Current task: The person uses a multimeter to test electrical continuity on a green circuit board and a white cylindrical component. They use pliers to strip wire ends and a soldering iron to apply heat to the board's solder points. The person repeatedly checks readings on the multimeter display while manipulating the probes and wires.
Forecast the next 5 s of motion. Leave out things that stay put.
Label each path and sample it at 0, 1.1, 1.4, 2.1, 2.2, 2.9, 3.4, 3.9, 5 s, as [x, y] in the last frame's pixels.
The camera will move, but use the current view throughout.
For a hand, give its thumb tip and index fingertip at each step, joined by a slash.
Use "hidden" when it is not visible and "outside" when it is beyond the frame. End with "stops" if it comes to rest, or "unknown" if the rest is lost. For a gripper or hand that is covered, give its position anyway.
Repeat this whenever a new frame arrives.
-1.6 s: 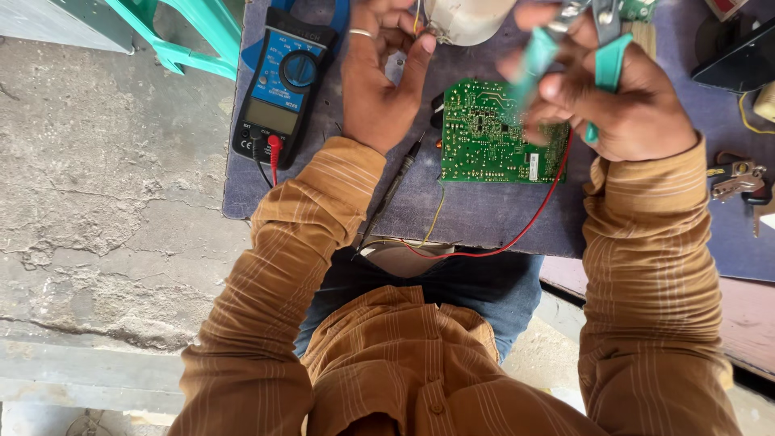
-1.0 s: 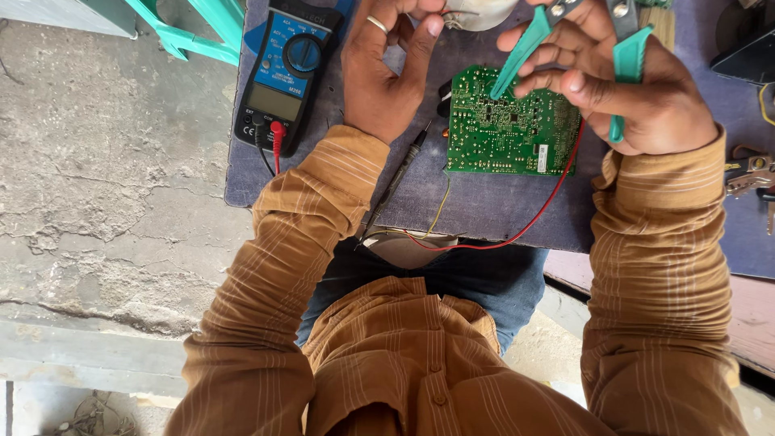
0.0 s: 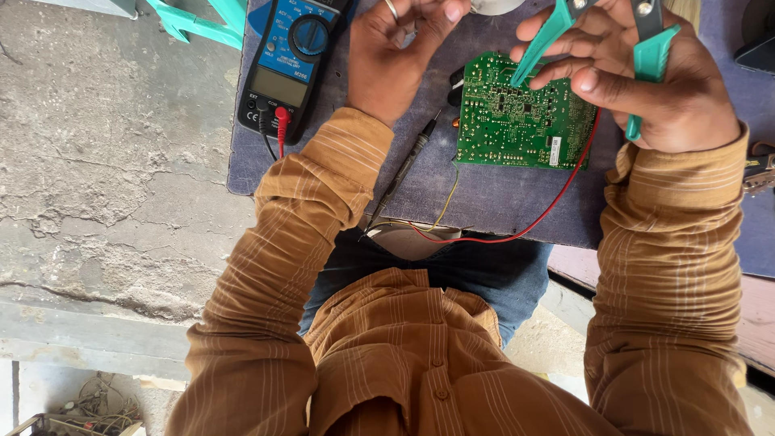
green-handled wire stripper: [605, 27] [601, 33] [605, 34] [608, 28] [609, 28] [600, 25] [586, 34] [578, 33] outside
left hand: [455, 13]/[460, 9] [504, 15]/[504, 18] [517, 15]/[512, 21] [523, 5]/[516, 13] [525, 4]/[518, 13] [560, 31]/[531, 10] [555, 15]/[500, 9] [553, 13]/[502, 10] outside
right hand: [570, 76]/[562, 4] [608, 85]/[608, 12] [609, 84]/outside [611, 73]/outside [614, 70]/outside [618, 59]/[617, 32] [577, 73]/[568, 0] [579, 74]/[567, 15] outside

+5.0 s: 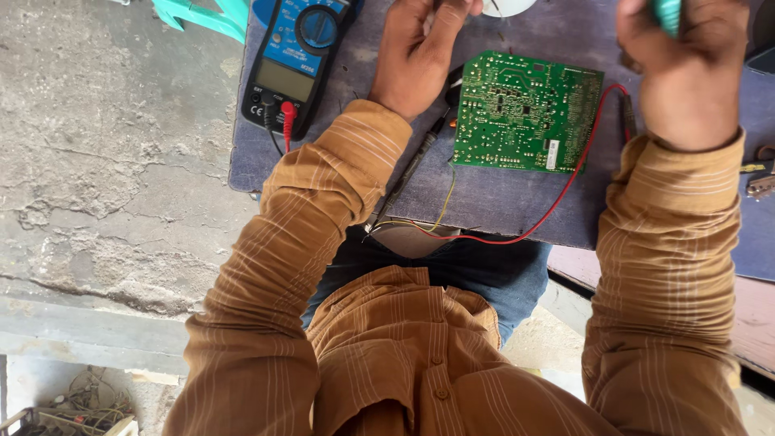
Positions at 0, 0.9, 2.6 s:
green-handled wire stripper: [667, 15] [475, 177] hidden
left hand: outside/[478, 11] [362, 80]/[360, 64] [327, 367]/[306, 363]
right hand: [631, 3]/[632, 23] [416, 157]/[420, 125] [543, 226]/[546, 228]

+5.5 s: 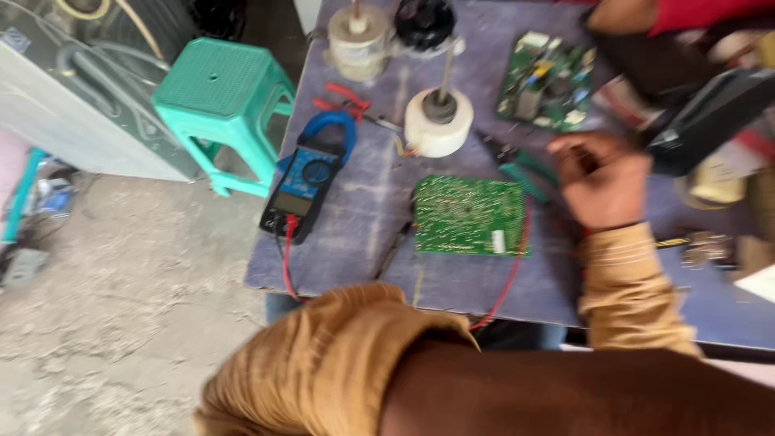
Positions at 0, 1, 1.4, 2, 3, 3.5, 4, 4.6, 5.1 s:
red multimeter probe: [559, 224] [562, 225] [556, 247] [552, 241] [545, 244] [547, 241] [652, 309] [570, 335] [657, 211]
black multimeter probe: [395, 246] [395, 246] [395, 246] [395, 246] [395, 246] [395, 246] [395, 246] [382, 243] [357, 180]
right hand: [569, 154]/[560, 152] [594, 243]/[604, 239] [563, 279]/[578, 269] [561, 281]/[574, 275] [554, 285]/[566, 282] [560, 281]/[572, 278] [756, 378]/[738, 331] [572, 326]/[560, 315] [661, 163]/[651, 131]

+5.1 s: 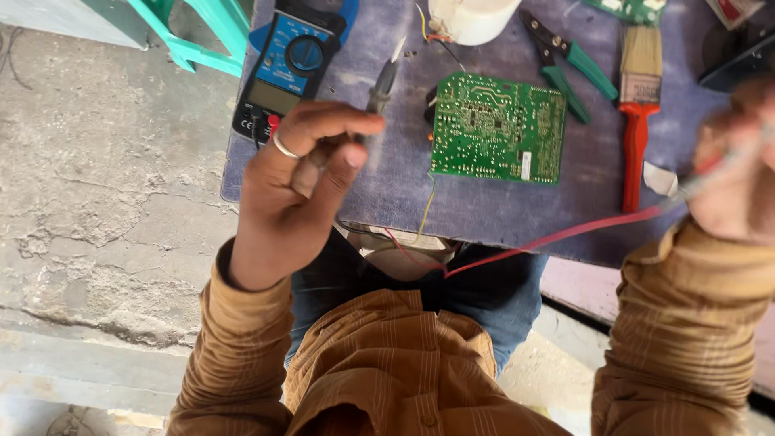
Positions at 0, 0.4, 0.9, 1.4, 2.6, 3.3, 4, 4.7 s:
red multimeter probe: [721, 170] outside [540, 11] [525, 19] [505, 34] [522, 28] [494, 45] [496, 41]
black multimeter probe: [380, 91] [384, 27] [403, 35] [400, 28] [403, 50] [408, 51] stops
left hand: [361, 154]/[364, 123] [372, 53]/outside [419, 29]/outside [418, 18]/outside [426, 37]/[438, 15] [425, 42]/[436, 19] [428, 45]/[437, 27] [425, 47]/[437, 27]
right hand: [752, 118]/[754, 76] outside [541, 26]/outside [528, 31]/outside [490, 48]/[488, 3] [506, 44]/[492, 12] [470, 55]/[458, 30] [475, 46]/[468, 29]

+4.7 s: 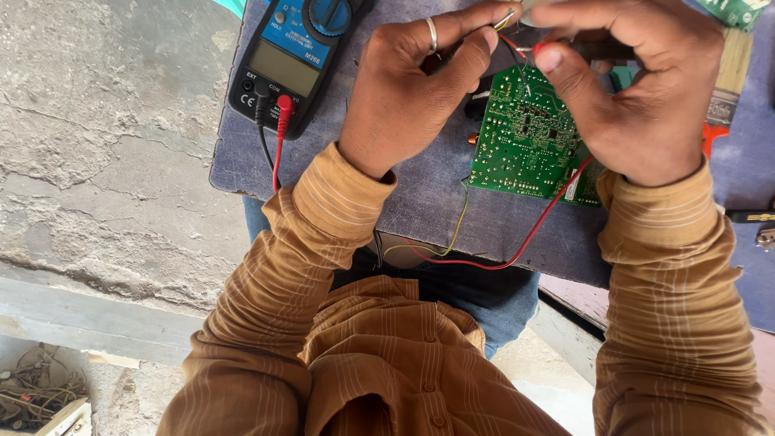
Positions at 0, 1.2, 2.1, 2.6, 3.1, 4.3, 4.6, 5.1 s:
red multimeter probe: [581, 51] [571, 42] [557, 31] [569, 108] [337, 0] [316, 5] [317, 6] [328, 0]
black multimeter probe: [458, 48] [456, 51] [453, 45] [191, 68] [224, 110] [224, 131] [227, 130] [233, 126]
left hand: [485, 42]/[503, 18] [490, 41]/[506, 9] [468, 44]/[481, 4] [343, 111]/[184, 9] [292, 123]/[183, 59] [285, 156]/[181, 90] [289, 155]/[185, 88] [296, 145]/[195, 80]
right hand: [550, 52]/[548, 30] [547, 51]/[537, 34] [548, 56]/[541, 35] [475, 102]/[505, 98] [288, 21]/[324, 23] [347, 41]/[313, 17] [353, 44]/[317, 20] [324, 37]/[319, 23]

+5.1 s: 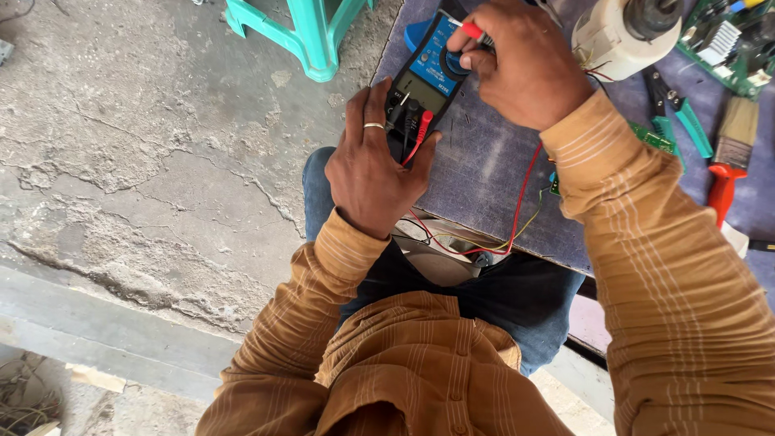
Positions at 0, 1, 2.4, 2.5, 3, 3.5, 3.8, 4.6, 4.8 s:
red multimeter probe: [482, 36] [480, 38] outside outside [757, 99] [727, 107] [688, 108] [667, 96] [665, 96]
black multimeter probe: [396, 116] [401, 111] [404, 157] [477, 153] [576, 80] [584, 83] [579, 85] [571, 90] [572, 91]
blue and black clamp multimeter: [436, 68] [439, 66] [451, 77] stops
left hand: [436, 137]/[383, 78] [445, 131]/[394, 70] [427, 164]/[409, 111] [472, 178]/[476, 120] [596, 93]/[582, 57] [599, 89]/[605, 61] [596, 92]/[609, 60] [593, 92]/[609, 66] [594, 92]/[610, 68]
right hand: [468, 62]/[472, 51] [458, 59]/[476, 48] [752, 129]/[773, 107] outside [738, 103]/[744, 87] [700, 108]/[721, 84] [660, 113]/[681, 74] [645, 107]/[654, 84] [642, 107]/[649, 80]

